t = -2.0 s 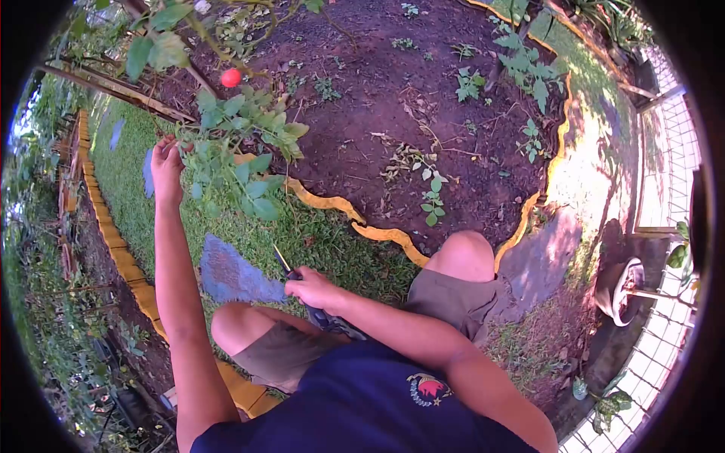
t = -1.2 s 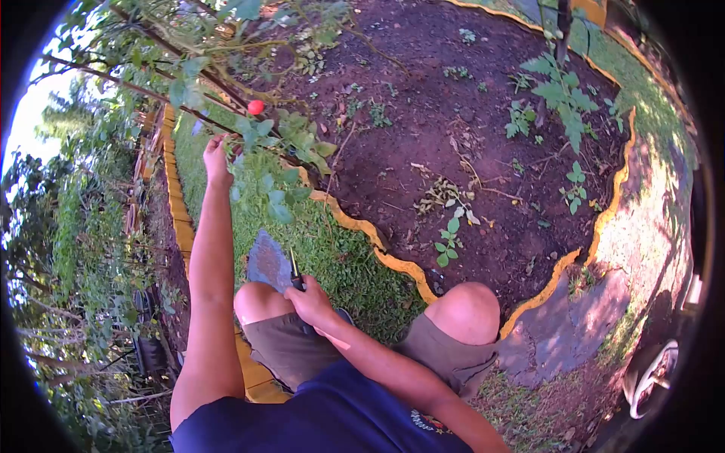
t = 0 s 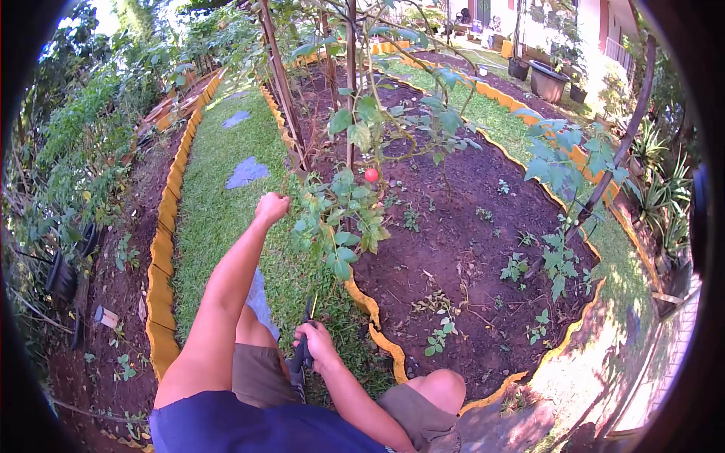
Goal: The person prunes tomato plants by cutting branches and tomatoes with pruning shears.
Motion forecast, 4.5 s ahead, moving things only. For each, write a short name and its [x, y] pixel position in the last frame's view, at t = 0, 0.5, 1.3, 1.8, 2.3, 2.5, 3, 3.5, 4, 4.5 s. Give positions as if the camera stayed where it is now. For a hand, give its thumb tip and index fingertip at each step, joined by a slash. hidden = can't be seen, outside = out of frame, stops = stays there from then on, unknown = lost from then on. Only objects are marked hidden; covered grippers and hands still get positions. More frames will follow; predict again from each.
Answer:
black pruning shears: [308, 327] [323, 318] [388, 245] [385, 239] [387, 250] [398, 244] [455, 236] [515, 209] [581, 240] [595, 246]
long dry brown stem: hidden [267, 211] [280, 185] [286, 181] [280, 175] [247, 175] [216, 235] [313, 259] [473, 251] [473, 251]
left hand: [286, 201]/[285, 207] [264, 204]/[271, 208] [263, 177]/[273, 178] [263, 174]/[274, 175] [249, 169]/[259, 168] [195, 175]/[205, 171] [205, 209]/[214, 216] [217, 286]/[246, 261] [421, 351]/[422, 342] [380, 336]/[395, 315]
right hand: [299, 325]/[300, 324] [313, 321]/[320, 318] [390, 253]/[394, 246] [371, 245]/[377, 241] [370, 246]/[375, 240] [383, 246]/[391, 235] [445, 238]/[460, 236] [502, 220]/[515, 193] [562, 251]/[581, 218] [577, 246]/[599, 208]

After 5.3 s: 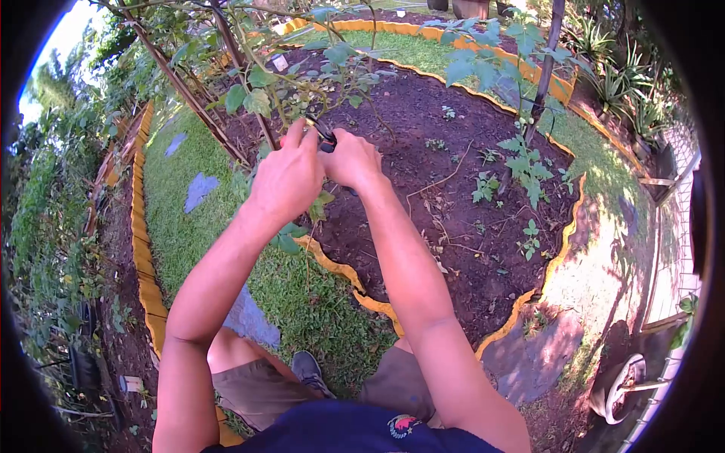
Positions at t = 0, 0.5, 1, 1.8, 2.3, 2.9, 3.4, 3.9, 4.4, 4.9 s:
black pruning shears: [326, 136] hidden hidden hidden [328, 142] [328, 139] [318, 132] [316, 130] [322, 126] [312, 126]
small pale leaf sprig: hidden hidden hidden hidden [340, 179] [367, 251] stops
left hand: [310, 159]/[306, 132] [330, 132]/[313, 114] [329, 124]/[316, 115] [332, 129]/[314, 109] [345, 215]/[340, 181] [263, 112]/[269, 109] [275, 113]/[283, 107] [285, 103]/[286, 103] [275, 94]/[280, 96] [284, 100]/[287, 97]
right hand: [322, 156]/[338, 145] [317, 163]/[323, 141] [303, 154]/[304, 132] [307, 156]/[317, 118] [322, 153]/[328, 140] [323, 151]/[331, 143] [317, 146]/[326, 144] [319, 144]/[330, 142] [322, 143]/[332, 141] [315, 141]/[321, 137]

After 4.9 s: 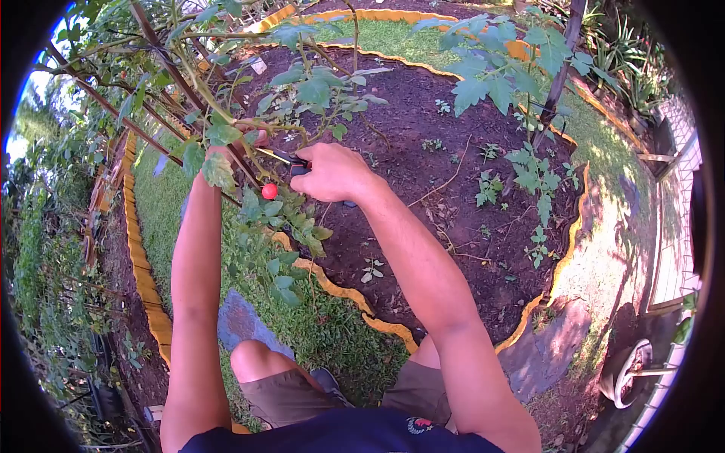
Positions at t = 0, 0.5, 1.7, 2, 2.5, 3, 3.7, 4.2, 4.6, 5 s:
black pruning shears: [297, 164] [357, 186] [330, 175] [332, 175] [391, 198] [403, 234] [377, 257] [384, 254] [386, 257] [399, 250]
left hand: [261, 133]/[264, 126] [218, 187]/[211, 168] [270, 168]/[277, 160] [273, 174]/[277, 167] [243, 163]/[245, 151] [215, 271]/[217, 257] [300, 295]/[268, 255] [284, 289]/[247, 256] [319, 321]/[292, 277] outside
right hand: [303, 184]/[309, 173] [355, 205]/[359, 174] [322, 189]/[328, 155] [322, 187]/[331, 155] [380, 213]/[393, 183] [389, 250]/[405, 223] [368, 274]/[383, 245] [374, 272]/[390, 243] [376, 271]/[390, 243] [383, 262]/[399, 240]

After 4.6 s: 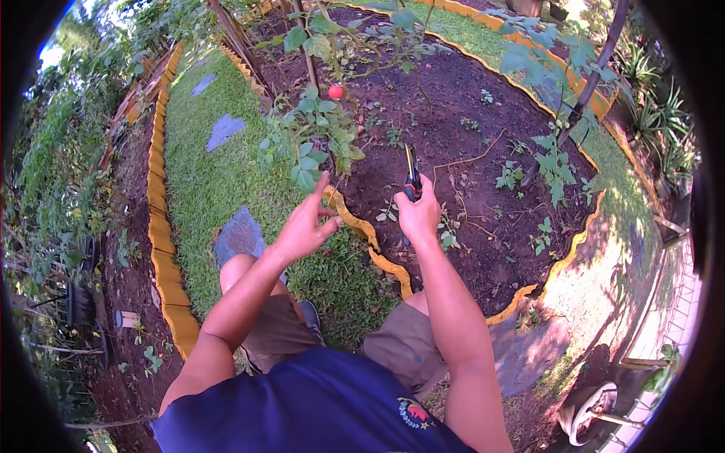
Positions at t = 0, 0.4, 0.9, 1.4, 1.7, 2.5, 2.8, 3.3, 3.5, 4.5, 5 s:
black pruning shears: [412, 186] [423, 188] [424, 188] [403, 162] [390, 134] [369, 128] [368, 129] [372, 129] [404, 128] [432, 145] [395, 116]
yellow-green leafy tomato branch: hidden hidden hidden hidden [351, 158] [343, 161] [343, 161] [345, 163] [357, 194] [419, 199] [419, 199]
left hand: [339, 222]/[328, 173] [430, 417]/[482, 385] [333, 285]/[344, 255] [334, 159]/[342, 154] [342, 150]/[344, 142] [344, 156]/[338, 144] [344, 156]/[338, 144] [346, 163]/[339, 151] [362, 190]/[356, 183] [236, 144]/[243, 134] [288, 97]/[290, 77]
right hand: [401, 194]/[419, 177] [408, 193]/[425, 181] [409, 193]/[423, 183] [399, 175]/[406, 157] [394, 149]/[394, 133] [379, 143]/[381, 136] [377, 142]/[375, 132] [382, 143]/[383, 136] [410, 143]/[413, 136] [424, 159]/[425, 133] [382, 127]/[402, 101]

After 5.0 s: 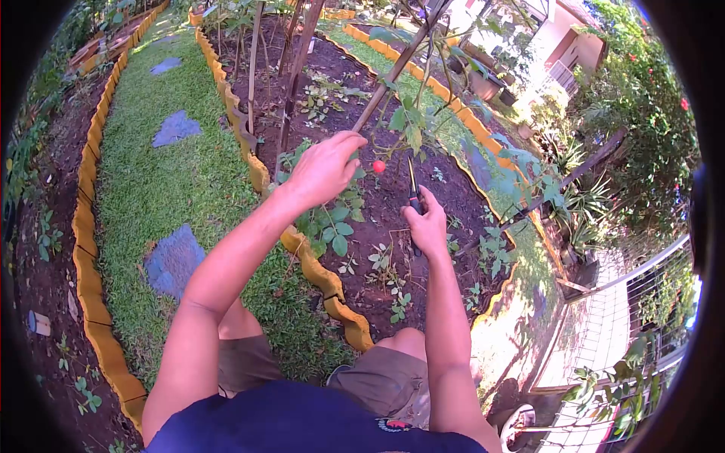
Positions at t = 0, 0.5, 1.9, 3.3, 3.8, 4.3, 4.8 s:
black pruning shears: [415, 202] [398, 174] [411, 198] [405, 240] [404, 241] [416, 240] [434, 238]
left hand: [355, 161]/[363, 142] [378, 156]/[392, 130] [358, 151]/[364, 137] [378, 126]/[381, 119] [374, 128]/[379, 119] [389, 212]/[392, 198] [418, 143]/[414, 138]
right hand: [406, 209]/[419, 189] [389, 178]/[405, 156] [397, 201]/[408, 191] [396, 243]/[402, 234] [396, 243]/[401, 235] [411, 241]/[411, 235] [430, 237]/[432, 234]

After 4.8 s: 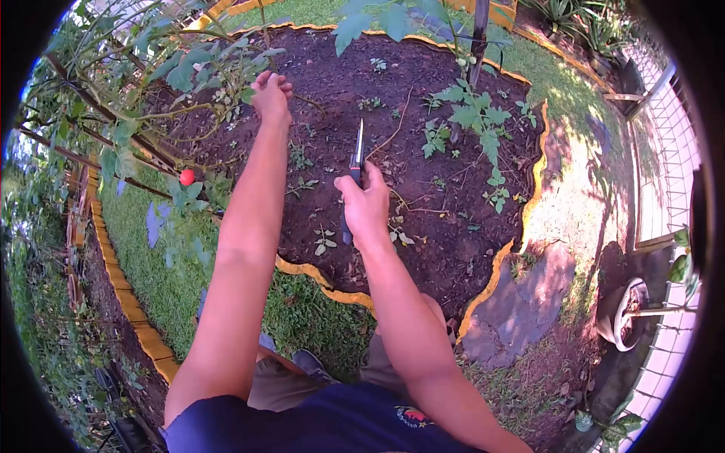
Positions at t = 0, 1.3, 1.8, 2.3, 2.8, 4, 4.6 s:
black pruning shears: [356, 170] [339, 175] [351, 170] [356, 185] [357, 188] [306, 269] [281, 313]
left hand: [274, 74]/[269, 72] [275, 68]/[270, 74] [341, 243]/[338, 203] [236, 348]/[256, 343] [248, 359]/[271, 354] [218, 364]/[211, 344] [210, 364]/[211, 359]
right hand: [340, 179]/[356, 163] [326, 184]/[343, 168] [336, 177]/[352, 163] [342, 190]/[350, 181] [340, 197]/[351, 181] [309, 286]/[301, 263] [290, 328]/[292, 315]

